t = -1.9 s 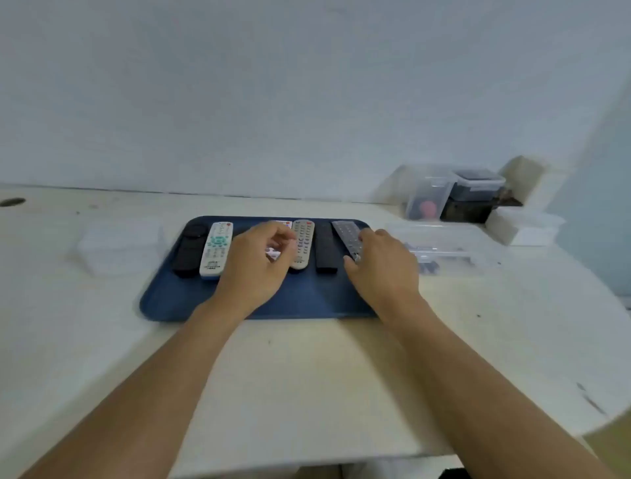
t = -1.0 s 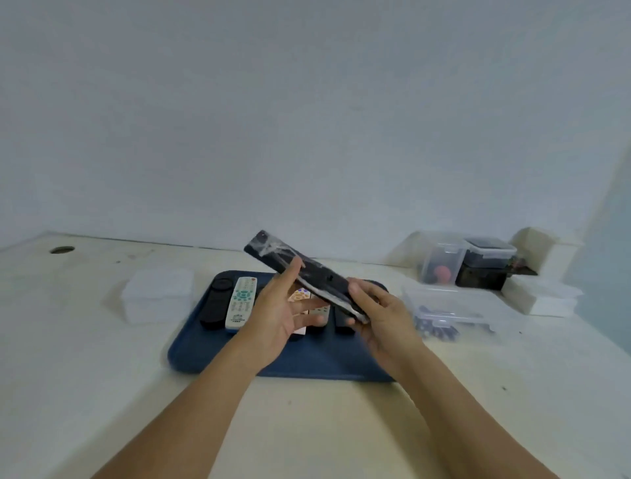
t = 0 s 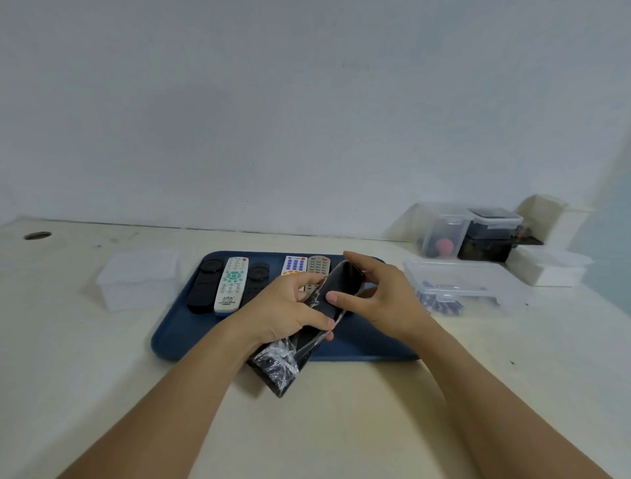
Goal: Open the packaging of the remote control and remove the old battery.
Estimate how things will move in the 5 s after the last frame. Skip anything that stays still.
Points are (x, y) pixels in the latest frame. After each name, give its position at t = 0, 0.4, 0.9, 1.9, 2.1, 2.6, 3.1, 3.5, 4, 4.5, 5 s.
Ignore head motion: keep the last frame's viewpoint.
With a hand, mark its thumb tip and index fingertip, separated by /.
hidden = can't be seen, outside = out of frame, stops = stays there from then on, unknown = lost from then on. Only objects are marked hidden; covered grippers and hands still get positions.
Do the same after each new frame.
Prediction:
long black remote in plastic wrap: (310, 324) (300, 323) (294, 258) (308, 279) (309, 273) (311, 263) (302, 266) (299, 263) (294, 266) (285, 256) (301, 237)
black battery cover with clip: (338, 288) (338, 291) (354, 292) (382, 292) (393, 328) (389, 323) (383, 317) stops
purple battery: hidden hidden hidden (307, 298) (307, 294) hidden hidden hidden hidden hidden (328, 276)
left hand: (332, 331)/(335, 284) (331, 331)/(337, 296) (315, 239)/(334, 266) (295, 246)/(329, 280) (296, 239)/(336, 266) (295, 237)/(336, 262) (291, 248)/(322, 272) (289, 251)/(323, 276) (281, 249)/(315, 269) (280, 240)/(300, 247) (311, 235)/(318, 236)
right hand: (328, 296)/(343, 251) (322, 304)/(321, 271) (311, 282)/(304, 262) (372, 257)/(376, 261) (370, 287)/(374, 279) (318, 288)/(325, 286) (306, 278)/(305, 286) (303, 276)/(296, 280) (300, 278)/(302, 279) (320, 276)/(310, 265) (365, 264)/(363, 274)

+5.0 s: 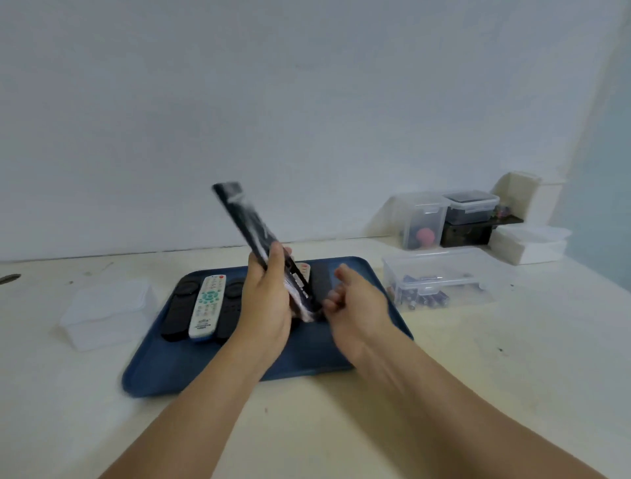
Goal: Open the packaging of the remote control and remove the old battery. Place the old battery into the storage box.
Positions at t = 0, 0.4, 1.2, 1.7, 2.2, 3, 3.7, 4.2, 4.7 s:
long black remote in plastic wrap: (268, 249) (281, 254) (309, 324) (314, 323) (316, 334) (283, 325) (270, 341) (268, 355) (268, 355)
purple battery: hidden hidden (330, 265) hidden hidden (347, 277) (337, 286) (330, 293) (133, 301)
purple battery: (301, 285) (329, 256) hidden hidden hidden (344, 280) (335, 287) (327, 292) hidden
left hand: (278, 245)/(286, 245) (303, 301)/(313, 268) (307, 271)/(313, 245) (309, 277)/(327, 270) (314, 284)/(333, 275) (295, 285)/(306, 290) (278, 368)/(287, 319) (186, 267)/(179, 264) (125, 351)/(93, 289)
right hand: (339, 267)/(337, 278) (334, 238)/(343, 258) (316, 254)/(311, 252) (343, 250)/(327, 249) (332, 259)/(326, 255) (338, 255)/(340, 272) (307, 320)/(349, 328) (302, 289)/(330, 322) (98, 335)/(126, 297)

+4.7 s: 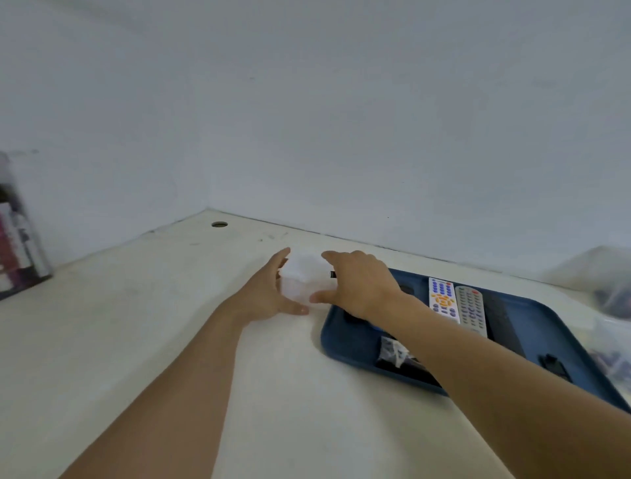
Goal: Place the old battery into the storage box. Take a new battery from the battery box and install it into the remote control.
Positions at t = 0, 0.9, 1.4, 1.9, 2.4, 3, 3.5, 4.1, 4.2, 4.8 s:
purple battery: (333, 275) (346, 204) hidden hidden hidden hidden hidden hidden hidden hidden
small frosted plastic box: (305, 278) (316, 277) (312, 278) (290, 275) stops
clear hinged battery box: (613, 351) (613, 351) (613, 351) (613, 351) (621, 356) outside outside outside outside outside
left hand: (312, 313)/(291, 253) (316, 311)/(295, 255) (321, 304)/(295, 248) (542, 324)/(534, 288) outside/(628, 308) outside outside outside outside outside
right hand: (307, 294)/(325, 269) (325, 205)/(348, 209) (328, 254)/(321, 249) outside outside outside outside outside outside outside

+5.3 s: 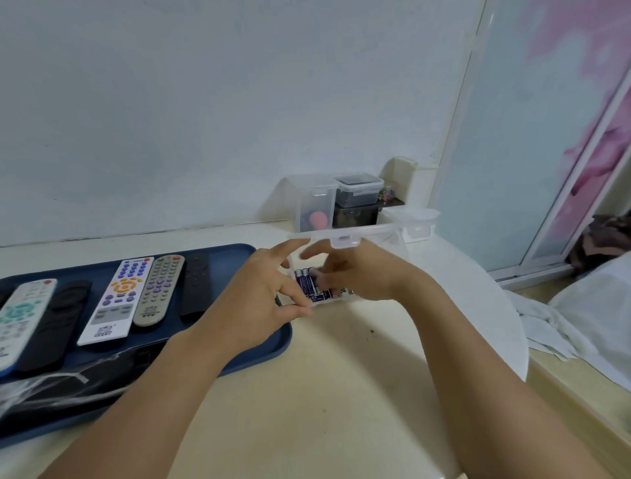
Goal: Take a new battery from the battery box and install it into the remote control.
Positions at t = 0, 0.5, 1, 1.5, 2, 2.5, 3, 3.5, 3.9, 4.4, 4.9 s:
long black remote in plastic wrap: (79, 388) (79, 388) (79, 388) (122, 370) (136, 364) (82, 291) (126, 346) (142, 349) (145, 361) (149, 375) (148, 363)
red battery: (327, 267) (276, 250) (180, 218) (18, 305) (7, 343) outside outside outside outside outside outside
red battery: hidden hidden (302, 239) hidden hidden hidden (200, 250) (183, 279) (177, 280) (196, 274) (211, 265)
left hand: (313, 314)/(319, 306) (309, 299)/(316, 293) (292, 277)/(297, 249) (162, 397)/(169, 333) (172, 382)/(146, 353) (129, 277)/(103, 271) (125, 271)/(149, 276) (134, 269)/(158, 262) (133, 265)/(186, 273) (162, 290)/(191, 290) (152, 284)/(175, 288)
right hand: (318, 278)/(305, 266) (301, 276)/(297, 274) (289, 222)/(281, 226) (166, 264)/(153, 270) (182, 273)/(194, 286) (214, 217)/(208, 228) (160, 241)/(165, 252) (138, 285)/(138, 266) (116, 293)/(124, 264) (147, 275)/(143, 284) (202, 244)/(194, 268)

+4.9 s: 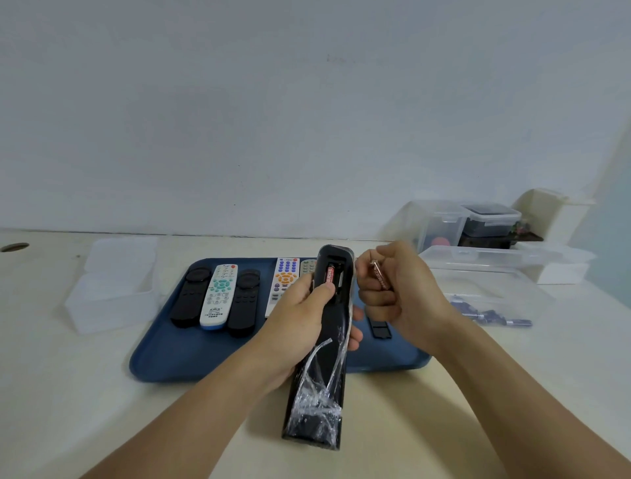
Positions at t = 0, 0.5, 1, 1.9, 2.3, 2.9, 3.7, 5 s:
long black remote in plastic wrap: (324, 344) (325, 343) (322, 347) (323, 342) (321, 358) (329, 349) (317, 330) (351, 321)
black battery cover with clip: (381, 329) (381, 329) (381, 329) (381, 329) (368, 319) (383, 322) (311, 270) (368, 266)
red battery: (379, 275) (356, 277) (345, 280) (336, 274) (341, 284) (335, 285) hidden hidden
left hand: (332, 282)/(344, 288) (332, 281)/(342, 283) (330, 276)/(346, 288) (336, 280)/(342, 280) (345, 278)/(345, 290) (339, 293)/(340, 285) (313, 266)/(321, 253) (361, 271)/(364, 267)
right hand: (370, 255)/(367, 274) (349, 258)/(341, 261) (342, 264)/(355, 268) (379, 250)/(376, 247) (374, 331)/(363, 292) (364, 316)/(376, 303) (312, 290)/(315, 265) (360, 249)/(357, 259)

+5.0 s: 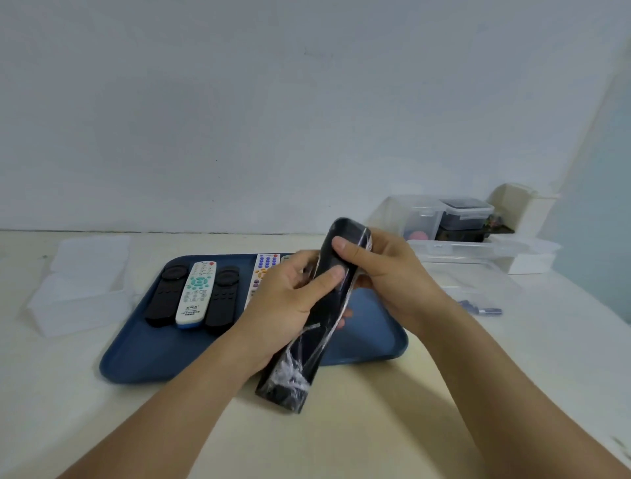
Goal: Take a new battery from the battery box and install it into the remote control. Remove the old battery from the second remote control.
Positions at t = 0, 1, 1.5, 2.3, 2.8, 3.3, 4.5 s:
long black remote in plastic wrap: (317, 312) (335, 283) (353, 302) (353, 302) (353, 302) (353, 302) hidden
slim black remote: hidden (315, 281) (312, 279) (317, 265) (302, 307) (288, 304) (306, 311)
rounded black battery cover: hidden hidden hidden (350, 258) (319, 268) (329, 247) (329, 345)
left hand: (337, 265)/(341, 261) (305, 314)/(305, 284) (294, 318)/(301, 289) (251, 230)/(294, 254) (319, 279)/(323, 295) (317, 271)/(311, 283) (320, 277)/(322, 294)
right hand: (336, 242)/(334, 252) (317, 306)/(332, 290) (293, 303)/(302, 285) (346, 250)/(349, 260) (316, 264)/(317, 262) (333, 250)/(335, 243) (327, 257)/(325, 258)

